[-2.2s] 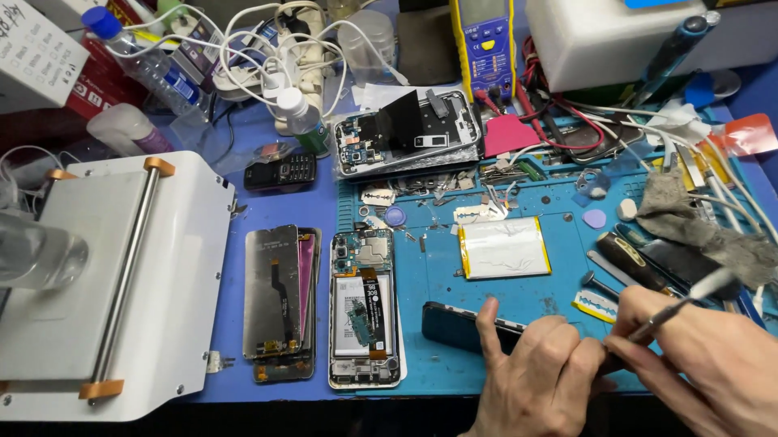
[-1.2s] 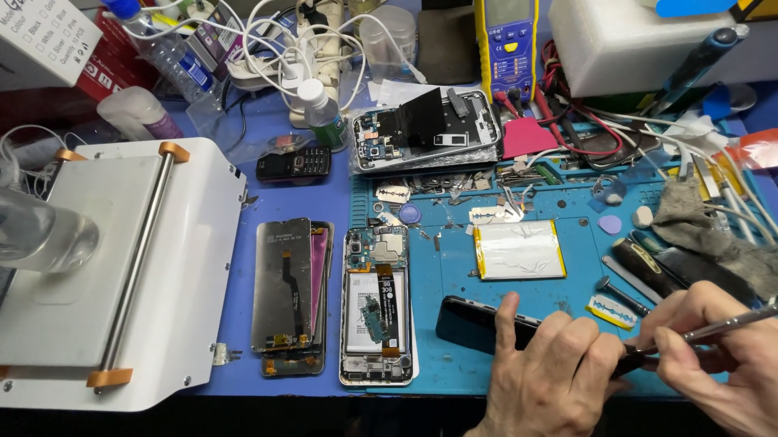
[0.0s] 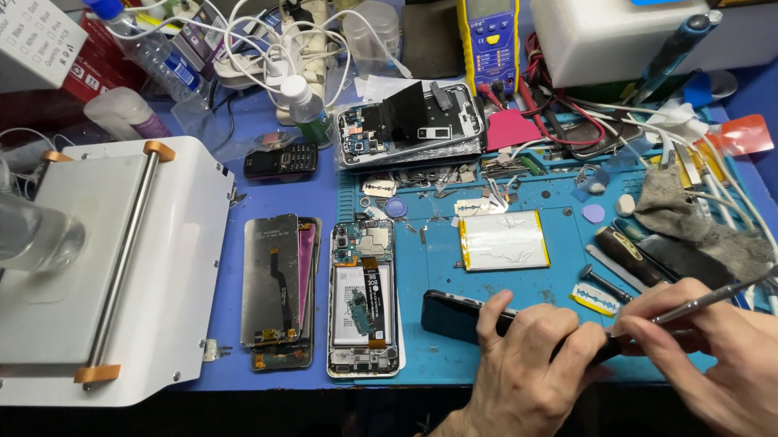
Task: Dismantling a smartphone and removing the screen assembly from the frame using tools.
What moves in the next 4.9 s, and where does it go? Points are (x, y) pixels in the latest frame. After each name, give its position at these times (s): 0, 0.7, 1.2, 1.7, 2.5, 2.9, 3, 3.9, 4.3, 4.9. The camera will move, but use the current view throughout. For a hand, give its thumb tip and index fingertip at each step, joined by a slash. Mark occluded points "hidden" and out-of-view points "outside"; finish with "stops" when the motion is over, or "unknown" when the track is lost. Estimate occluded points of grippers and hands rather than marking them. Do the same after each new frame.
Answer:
metal pry tool: (698, 303) (699, 321) (706, 366) (677, 388) (655, 267) (704, 314) (706, 316) (716, 356) (702, 334) (714, 353)
left hand: (604, 348)/(602, 331) (599, 346)/(592, 320) (593, 339)/(580, 325) (589, 335)/(579, 317) (595, 341)/(580, 316) (594, 336)/(577, 319) (592, 337)/(577, 318) (617, 350)/(600, 320) (574, 342)/(585, 318) (561, 347)/(580, 327)
right hand: (632, 334)/(627, 320) (658, 328)/(666, 310) (724, 373)/(720, 350) (682, 402)/(690, 384) (609, 315)/(615, 307) (640, 325)/(661, 315) (645, 319)/(673, 311) (661, 348)/(676, 348) (645, 335)/(662, 325) (624, 355)/(664, 341)

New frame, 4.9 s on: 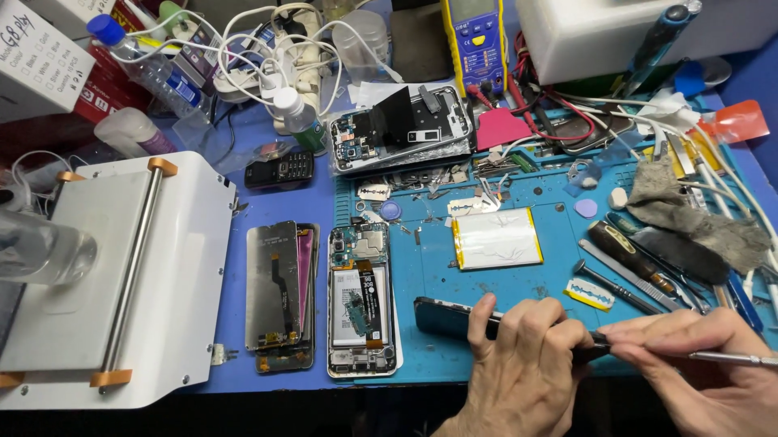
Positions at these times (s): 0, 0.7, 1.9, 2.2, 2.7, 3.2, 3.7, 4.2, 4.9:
metal pry tool: (717, 357) (720, 359) (730, 356) (727, 339) (727, 342) (722, 357) (718, 367) (714, 365) (689, 368)
left hand: (562, 352)/(579, 332) (572, 351)/(584, 332) (598, 349)/(613, 328) (602, 351)/(615, 325) (604, 342)/(606, 317) (602, 346)/(600, 334) (595, 343)/(600, 333) (594, 344)/(596, 336) (572, 333)/(576, 328)
right hand: (627, 359)/(666, 345) (640, 354)/(680, 355) (657, 355)/(689, 353) (646, 348)/(680, 342) (635, 352)/(671, 346) (627, 354)/(664, 361) (633, 368)/(667, 359) (632, 363)/(663, 375) (604, 366)/(630, 361)

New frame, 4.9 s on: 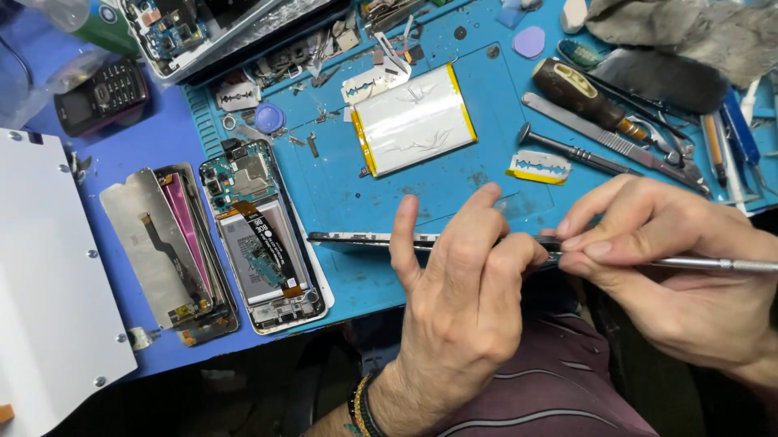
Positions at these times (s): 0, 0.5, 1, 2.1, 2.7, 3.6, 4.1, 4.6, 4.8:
black smartphone: (428, 244) (424, 243) (424, 243) (392, 259) (330, 349) (420, 236) (463, 217) (434, 182) (407, 170)
metal pry tool: (681, 261) (691, 264) (675, 273) (621, 362) (466, 402) (688, 230) hidden hidden hidden
left hand: (527, 244)/(530, 243) (518, 247)/(524, 248) (521, 251)/(526, 240) (455, 304)/(330, 239) (393, 400)/(277, 351) (542, 229)/(527, 199) (439, 189)/(361, 178) (510, 173)/(456, 116) (498, 184)/(455, 118)
right hand: (570, 269)/(603, 265) (581, 279)/(629, 262) (556, 281)/(593, 274) (491, 303)/(543, 290) (503, 377)/(465, 352) (566, 233)/(600, 227) (619, 155)/(715, 100) (560, 98)/(644, 77) (546, 84)/(627, 51)

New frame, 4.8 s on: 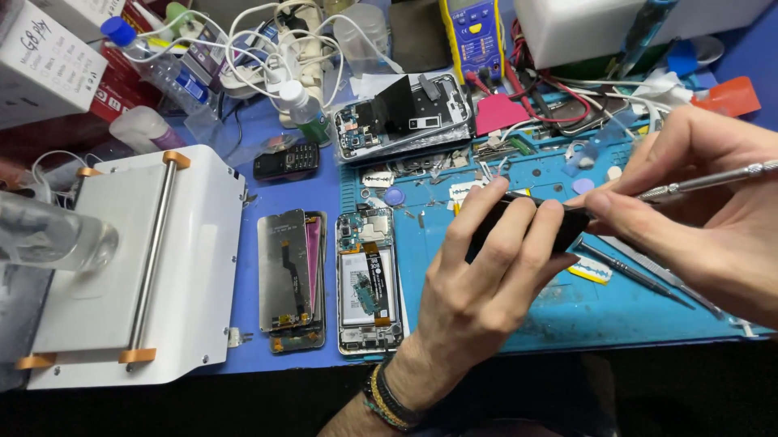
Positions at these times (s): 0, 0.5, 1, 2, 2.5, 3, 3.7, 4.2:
black smartphone: (525, 226) (537, 228) (531, 235) (506, 245) (517, 253) (514, 259) (517, 256) (522, 245)
metal pry tool: (699, 183) (685, 156) (676, 173) (673, 184) (660, 170) (725, 201) (623, 293) (623, 293)
thin black pry card: (659, 230) (659, 230) (659, 230) (659, 230) (659, 230) (659, 230) (659, 230) (683, 211)
left hand: (569, 246)/(560, 201) (567, 245)/(549, 192) (567, 230)/(539, 206) (564, 235)/(546, 223) (560, 241)/(540, 226) (557, 246)/(527, 236) (563, 260)/(521, 252) (565, 251)/(524, 245)
right hand: (595, 207)/(635, 198) (582, 196)/(611, 192) (587, 205)/(628, 198) (594, 207)/(635, 192) (573, 227)/(603, 202) (688, 232)/(694, 199) (669, 237)/(669, 225) (728, 236)/(730, 224)

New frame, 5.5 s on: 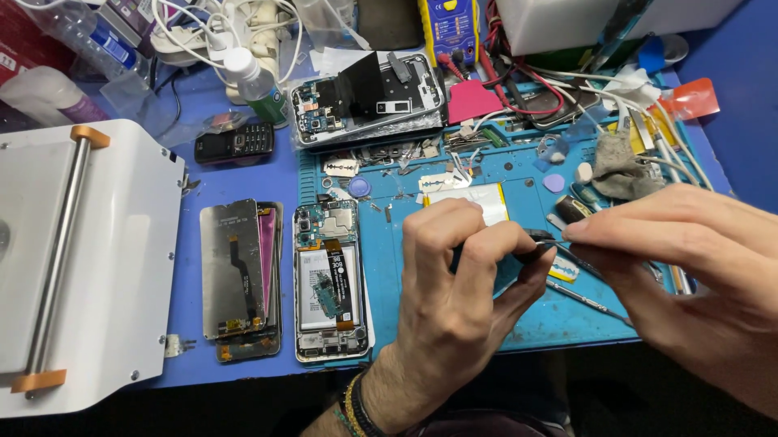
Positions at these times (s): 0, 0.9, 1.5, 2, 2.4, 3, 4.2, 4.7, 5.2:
black smartphone: (504, 255) (483, 252) (490, 246) (484, 244) (486, 248) (493, 253) (505, 238) (501, 237) (496, 236)
thin black pry card: (574, 245) (534, 239) hidden hidden hidden hidden hidden (553, 229) (553, 225)
left hand: (546, 250)/(525, 237) (543, 245)/(527, 247) (544, 243)/(521, 244) (534, 233)/(517, 228) (546, 239)/(520, 244) stops
right hand: (576, 261)/(580, 227) (570, 246)/(547, 232) (557, 234)/(559, 233) (557, 243)/(546, 229) (574, 248)/(571, 237) (571, 237)/(573, 236) (586, 236)/(569, 228) (587, 256)/(560, 215) (582, 250)/(560, 225)

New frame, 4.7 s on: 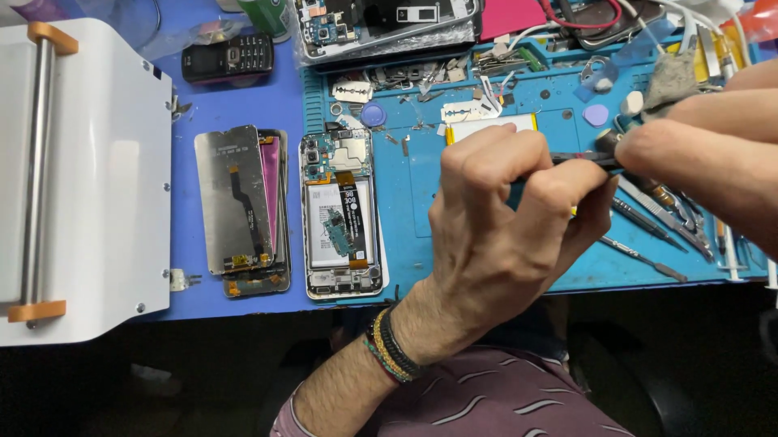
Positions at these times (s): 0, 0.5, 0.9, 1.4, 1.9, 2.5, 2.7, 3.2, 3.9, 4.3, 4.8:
black smartphone: (553, 166) (547, 165) (555, 166) (566, 164) (570, 183) (564, 193) (564, 193) (555, 198) (551, 195) (541, 176) (561, 184)
thin black pry card: (611, 160) (606, 158) (606, 162) (617, 162) (629, 161) (637, 153) (614, 156) (734, 96) (615, 163) hidden hidden
left hand: (600, 170)/(595, 166) (601, 175)/(580, 164) (599, 177)/(580, 165) (609, 173)/(596, 169) (614, 179)/(606, 167) (610, 181)/(596, 164) (611, 178)/(595, 163) (605, 179)/(592, 169) (608, 181)/(591, 168) (609, 182)/(600, 173) (623, 190)/(609, 184)
right hand: (644, 195)/(624, 143) (635, 188)/(614, 158) (631, 184)/(622, 170) (656, 174)/(645, 180) (655, 169)/(645, 159) (658, 173)/(651, 140) (677, 163)/(654, 151) (712, 88)/(652, 100) (633, 165)/(635, 149) (628, 173)/(625, 173) (620, 180)/(644, 124)

